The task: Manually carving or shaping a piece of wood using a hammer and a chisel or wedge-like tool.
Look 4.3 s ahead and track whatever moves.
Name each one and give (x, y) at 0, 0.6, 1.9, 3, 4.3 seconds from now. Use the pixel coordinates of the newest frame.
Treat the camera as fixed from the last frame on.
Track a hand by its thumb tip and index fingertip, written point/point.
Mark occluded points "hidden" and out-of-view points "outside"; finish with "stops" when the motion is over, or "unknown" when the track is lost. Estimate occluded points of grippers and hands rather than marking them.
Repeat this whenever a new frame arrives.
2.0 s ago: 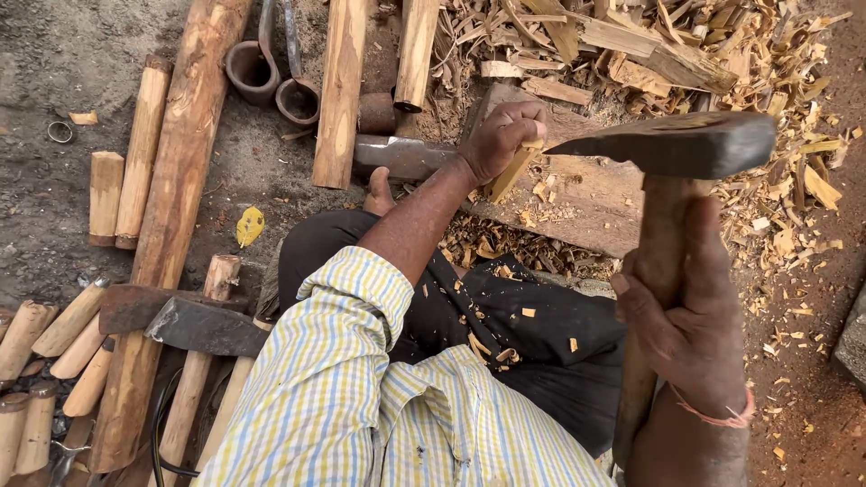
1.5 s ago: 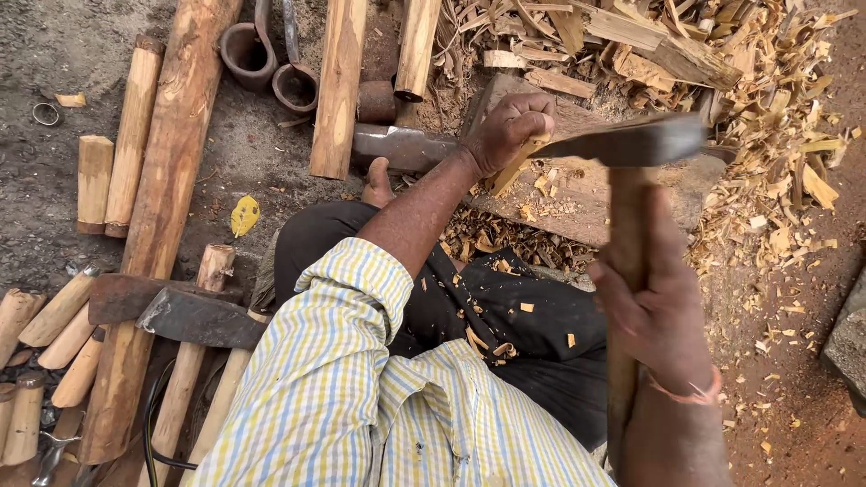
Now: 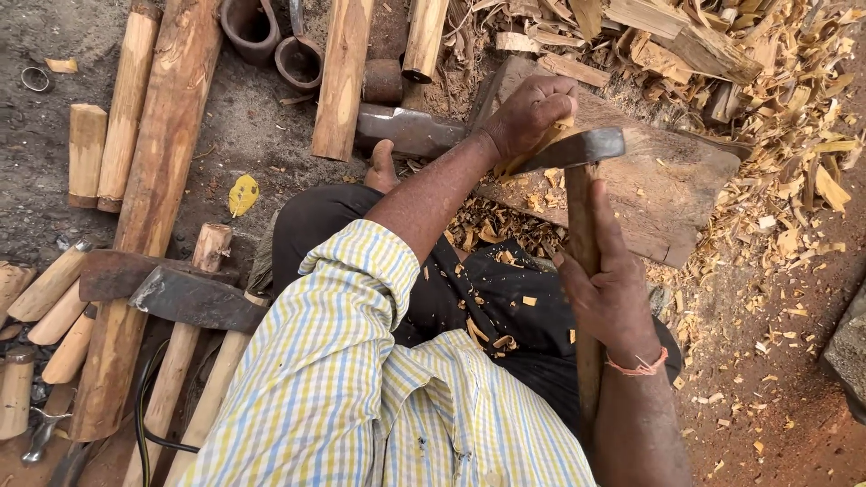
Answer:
steel adze with wooden handle: (579, 203) (634, 221) (686, 203) (611, 199) (657, 223)
right hand: (564, 263)/(603, 185) (593, 272)/(653, 198) (627, 272)/(704, 188) (600, 264)/(653, 194) (590, 267)/(646, 193)

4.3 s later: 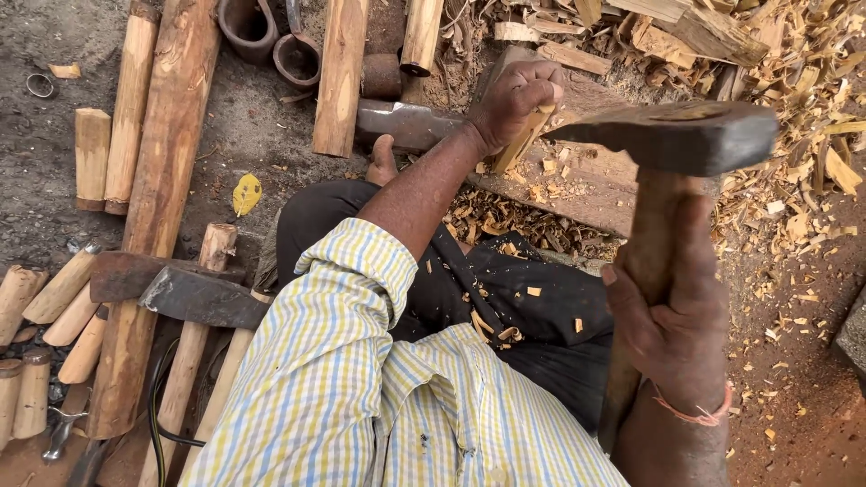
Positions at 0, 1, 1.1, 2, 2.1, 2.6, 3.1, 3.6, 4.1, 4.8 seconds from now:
steel adze with wooden handle: (656, 219) (603, 216) (600, 215) (611, 194) (609, 195) (608, 202) (608, 212) (641, 210) (675, 217) (635, 205)
short carved wooden handle piece: (525, 137) (550, 89) (540, 66) (541, 123) (539, 102) (552, 112) (544, 146) stops
left hand: (555, 91)/(543, 106) (554, 56)/(545, 57) (536, 25)/(535, 45) (559, 131)/(571, 92) (551, 127)/(562, 89) (558, 79)/(582, 65) (572, 112)/(562, 118) (574, 121)/(561, 124) (575, 120)/(565, 122) (579, 117)/(568, 121)
right hand: (590, 264)/(644, 190) (581, 267)/(626, 203) (580, 265)/(624, 202) (583, 250)/(635, 183) (584, 250)/(634, 180) (584, 255)/(634, 187) (592, 277)/(638, 198) (603, 276)/(664, 194) (624, 271)/(711, 197) (603, 269)/(662, 188)

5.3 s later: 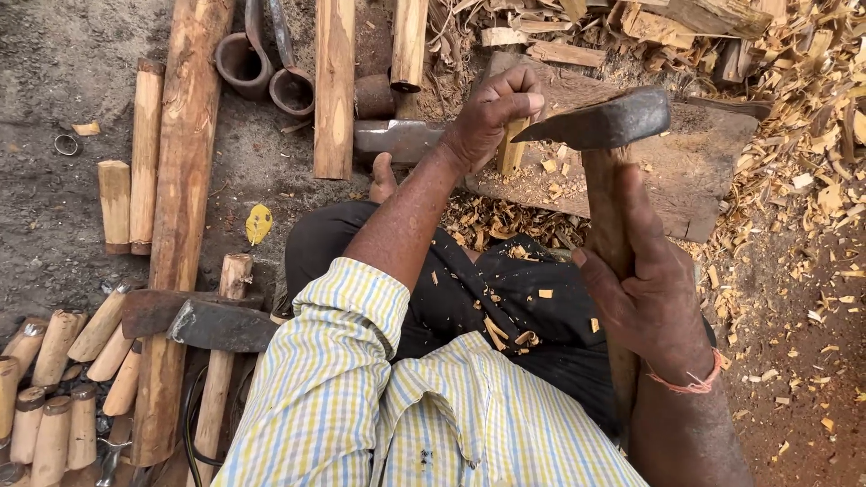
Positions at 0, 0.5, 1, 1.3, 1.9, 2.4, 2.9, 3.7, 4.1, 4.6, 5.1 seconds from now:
steel adze with wooden handle: (602, 192) (598, 195) (580, 198) (596, 188) (568, 197) (575, 185) (613, 190) (570, 189) (557, 198) (586, 197) (563, 208)
left hand: (536, 99)/(531, 105) (532, 96)/(526, 101) (529, 96)/(526, 100) (531, 91)/(523, 97) (523, 86)/(525, 106) (530, 97)/(530, 107) (533, 95)/(531, 104) (527, 88)/(532, 95) (532, 89)/(537, 98) (527, 85)/(530, 90) (517, 66)/(522, 89)
right hand: (575, 254)/(621, 169) (569, 255)/(618, 176) (571, 251)/(608, 174) (577, 254)/(614, 169) (562, 264)/(589, 183) (567, 261)/(593, 174) (586, 258)/(630, 170) (565, 255)/(593, 171) (552, 261)/(571, 182) (567, 265)/(597, 185) (554, 269)/(582, 192)

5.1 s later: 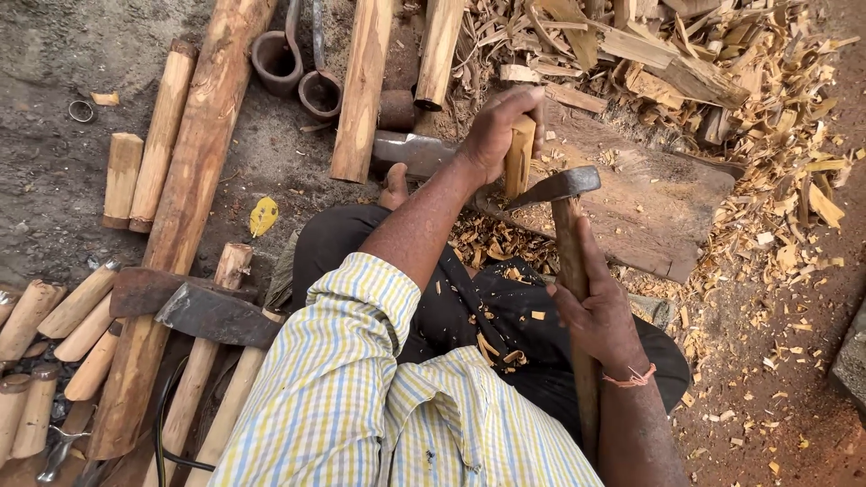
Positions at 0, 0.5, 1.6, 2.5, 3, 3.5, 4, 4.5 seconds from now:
steel adze with wooden handle: (567, 230) (590, 204) (611, 227) (606, 227) (570, 220) (603, 227) (604, 220) (600, 220)
short carved wooden handle piece: (518, 157) (524, 164) (522, 166) (521, 159) (518, 155) (522, 140) (527, 106) (547, 109)
left hand: (537, 93)/(537, 115) (560, 123)/(550, 133) (560, 125)/(550, 135) (554, 111)/(544, 121) (550, 115)/(540, 124) (512, 60)/(532, 94) outside/(550, 51) (574, 121)/(555, 87)
right hand: (553, 287)/(586, 216) (577, 274)/(617, 195) (583, 281)/(633, 210) (575, 279)/(627, 213) (558, 279)/(602, 215) (582, 278)/(627, 215) (582, 268)/(624, 206) (578, 270)/(622, 208)

